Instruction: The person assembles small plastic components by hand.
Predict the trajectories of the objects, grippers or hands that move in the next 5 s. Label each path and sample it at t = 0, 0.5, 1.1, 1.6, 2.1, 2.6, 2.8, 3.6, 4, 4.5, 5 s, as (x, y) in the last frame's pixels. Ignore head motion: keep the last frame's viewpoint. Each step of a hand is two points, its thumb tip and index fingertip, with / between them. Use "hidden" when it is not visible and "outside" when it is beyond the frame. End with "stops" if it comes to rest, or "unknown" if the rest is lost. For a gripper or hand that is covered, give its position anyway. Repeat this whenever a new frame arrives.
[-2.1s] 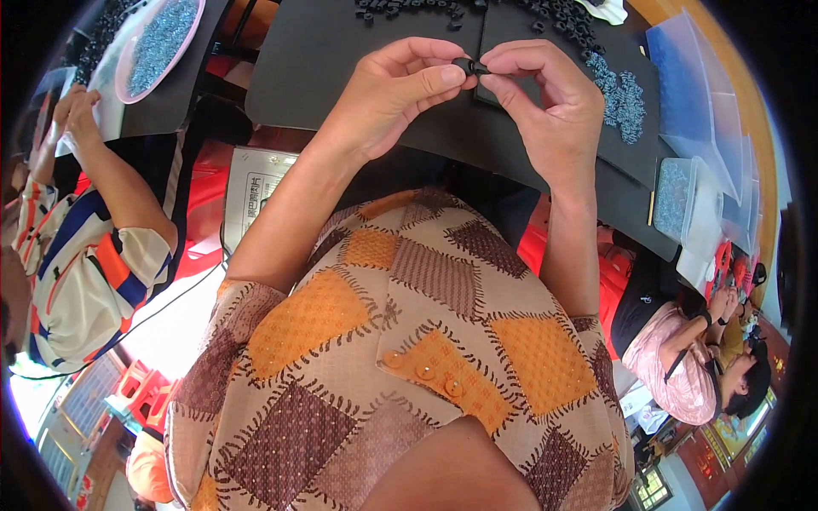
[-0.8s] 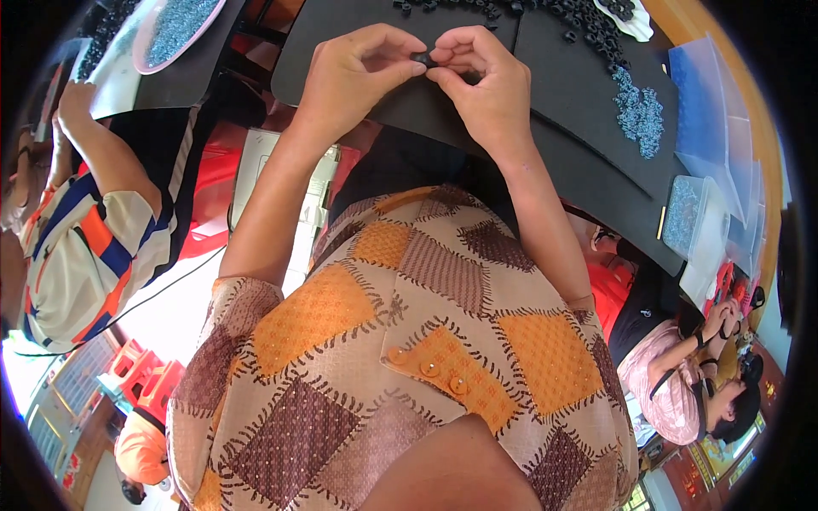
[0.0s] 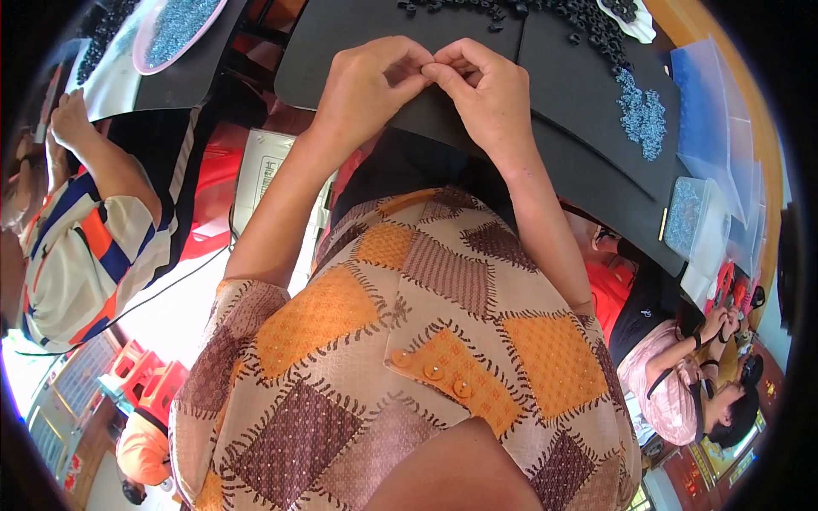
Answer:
round black plastic cord-lock body: hidden hidden (431, 85) (441, 83) (451, 81) (448, 77) (447, 76) (444, 71) (448, 62) (481, 67) (487, 75)
left hand: (424, 77)/(424, 60) (434, 85)/(430, 69) (441, 92)/(435, 77) (441, 86)/(437, 73) (445, 90)/(438, 76) (441, 84)/(430, 68) (440, 82)/(429, 72) (440, 82)/(432, 67) (447, 75)/(439, 64) (453, 60)/(471, 70) (466, 73)/(479, 82)
right hand: (428, 68)/(437, 62) (442, 78)/(448, 75) (446, 60)/(456, 57) (449, 77)/(456, 76) outside outside (374, 6)/outside (517, 8)/outside (469, 92)/(474, 47) (477, 92)/(482, 49) (479, 96)/(493, 67)

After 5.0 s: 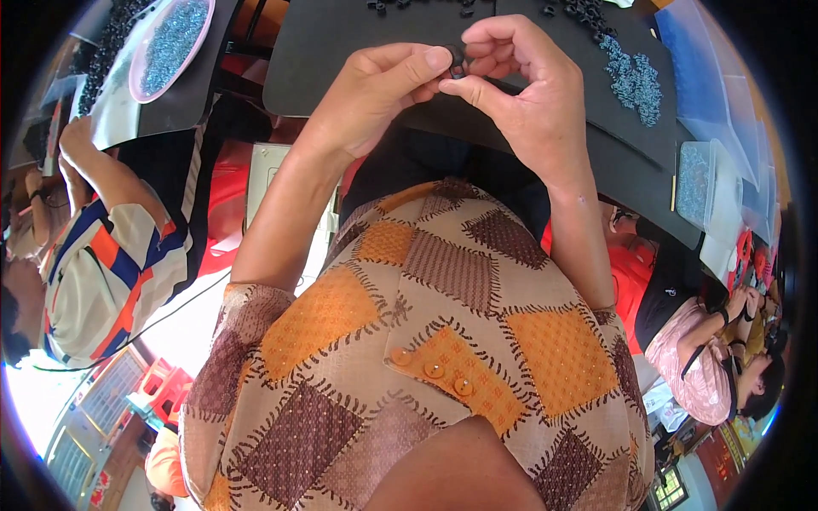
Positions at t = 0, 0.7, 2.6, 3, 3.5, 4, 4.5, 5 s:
round black plastic cord-lock body: (454, 57) (456, 64) hidden hidden (424, 74) (426, 73) (429, 73) (427, 65)
left hand: (433, 59)/(451, 65) (434, 58)/(451, 68) (464, 106)/(469, 104) (452, 92)/(454, 89) (426, 83)/(421, 66) (426, 83)/(424, 66) (431, 81)/(424, 64) (424, 82)/(418, 66)
right hand: (449, 78)/(456, 48) (459, 78)/(470, 70) (453, 114)/(451, 79) (439, 92)/(436, 64) (437, 82)/(428, 65) (436, 78)/(432, 67) outside outside

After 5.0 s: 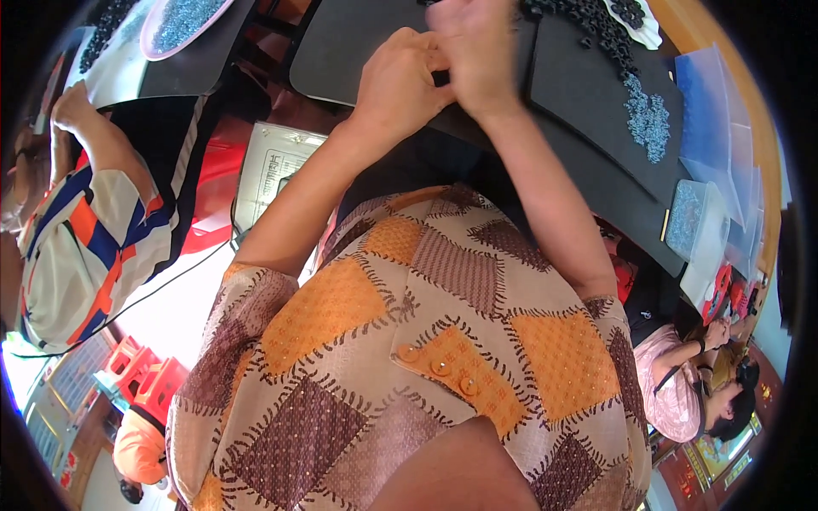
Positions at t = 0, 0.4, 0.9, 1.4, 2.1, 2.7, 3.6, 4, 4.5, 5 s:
round black plastic cord-lock body: (464, 70) (465, 63) (501, 81) (522, 91) hidden hidden hidden hidden hidden hidden
left hand: (455, 87)/(452, 70) (464, 77)/(459, 64) (489, 84)/(503, 88) (473, 63)/(487, 78) (438, 61)/(445, 64) (447, 64)/(423, 84) (443, 73)/(429, 84) (442, 71)/(428, 82) (447, 71)/(432, 80) (451, 71)/(432, 79)
right hand: outside (546, 2)/outside (502, 101)/(502, 68) (515, 102)/(515, 78) unknown

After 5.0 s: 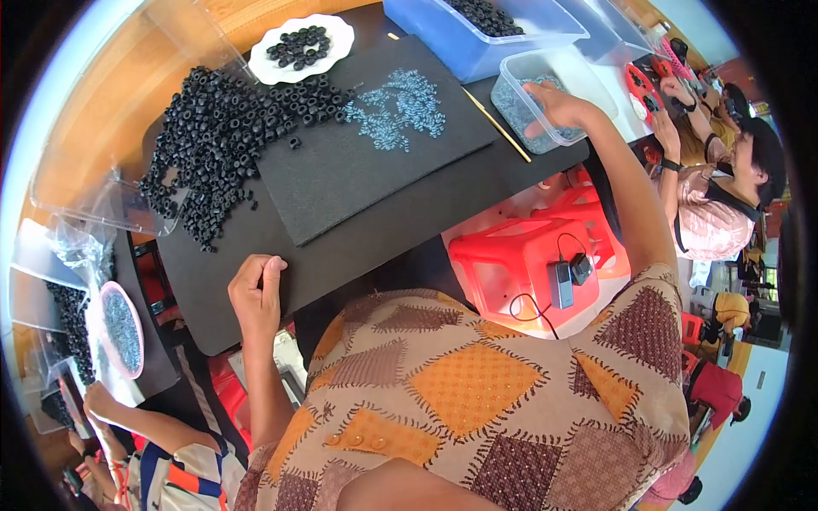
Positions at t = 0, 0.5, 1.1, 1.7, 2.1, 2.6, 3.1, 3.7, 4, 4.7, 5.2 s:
handful of small blue metal springs: (542, 112) (545, 104) (484, 66) (392, 109) (392, 104) (391, 109) (370, 119) (374, 124) stops
round black plastic cord-lock body: (294, 142) (294, 142) (294, 142) (294, 142) (294, 142) (294, 142) (294, 142) (308, 140) (296, 162) (262, 230) (262, 235)
small blue metal spring: hidden hidden hidden hidden hidden (334, 151) (307, 167) (343, 157) (360, 153) (312, 186) (296, 202)
left hand: (275, 257)/(276, 267) (281, 252)/(281, 261) (285, 252)/(283, 260) (286, 252)/(286, 261) (284, 251)/(283, 260) (285, 250)/(284, 257) (288, 191)/(284, 185) (308, 144)/(311, 132) (304, 175)/(303, 164) (272, 238)/(264, 215) (266, 244)/(258, 223)
right hand: (535, 134)/(522, 93) (536, 99)/(529, 95) (468, 64)/(463, 70) (395, 110)/(379, 89) (381, 132)/(373, 94) (380, 133)/(374, 96) (357, 135)/(352, 101) (318, 178)/(314, 172) (342, 168)/(338, 163) (290, 214)/(284, 206) (271, 228)/(264, 225)

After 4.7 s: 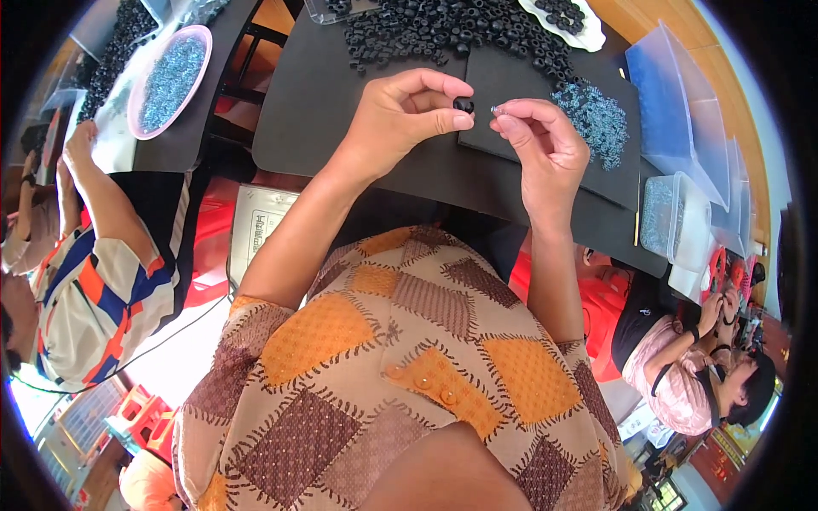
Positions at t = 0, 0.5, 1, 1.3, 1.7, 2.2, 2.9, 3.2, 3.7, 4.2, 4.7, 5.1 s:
round black plastic cord-lock body: (464, 105) (461, 109) (413, 113) (376, 108) (393, 105) (432, 117) (433, 114) (434, 114) (434, 119) (426, 121) (378, 120) (380, 123)
small blue metal spring: (495, 110) (476, 108) hidden hidden hidden hidden hidden hidden hidden hidden hidden hidden
small black plastic plunger: hidden hidden hidden (450, 68) (460, 84) (477, 110) (450, 118) (449, 117) (445, 119) (440, 125) (385, 121) hidden
left hand: (461, 119)/(466, 94) (451, 118)/(455, 94) (403, 123)/(406, 100) (366, 119)/(368, 97) (382, 118)/(388, 92) (423, 127)/(429, 101) (426, 126)/(431, 101) (424, 124)/(432, 98) (429, 130)/(436, 103) (423, 131)/(430, 105) (375, 127)/(378, 108) (376, 127)/(374, 110)
right hand: (502, 118)/(504, 108) (482, 112)/(486, 105) (441, 108)/(437, 93) (459, 70)/(455, 60) (451, 83)/(448, 75) (479, 112)/(473, 103) (458, 128)/(459, 115) (457, 126)/(459, 116) (455, 128)/(455, 122) (442, 131)/(448, 121) (387, 131)/(389, 110) (388, 130)/(387, 107)

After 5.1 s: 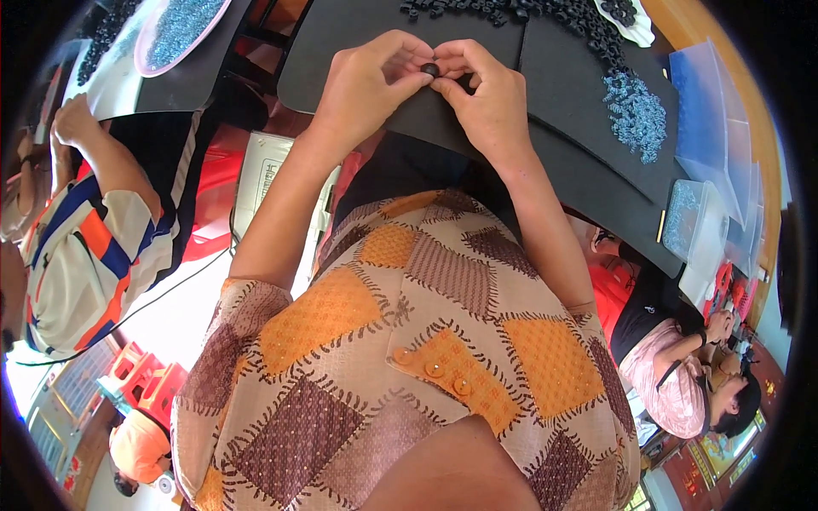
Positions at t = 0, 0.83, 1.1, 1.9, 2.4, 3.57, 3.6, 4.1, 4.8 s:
round black plastic cord-lock body: (429, 70) (431, 76) (434, 79) (431, 82) hidden (478, 73) (480, 74) (474, 68) (464, 77)
left hand: (424, 74)/(423, 55) (433, 81)/(431, 61) (433, 87)/(436, 60) (431, 91)/(427, 18) (430, 93)/(430, 18) (462, 71)/(472, 59) (462, 70)/(471, 59) (457, 71)/(469, 50) (455, 82)/(463, 61)
right hand: (436, 79)/(438, 55) (435, 80)/(441, 72) (465, 43)/(464, 46) (486, 5)/(484, 56) (451, 27)/(453, 63) (476, 91)/(479, 59) (477, 92)/(480, 59) (477, 91)/(488, 78) (463, 89)/(476, 79)

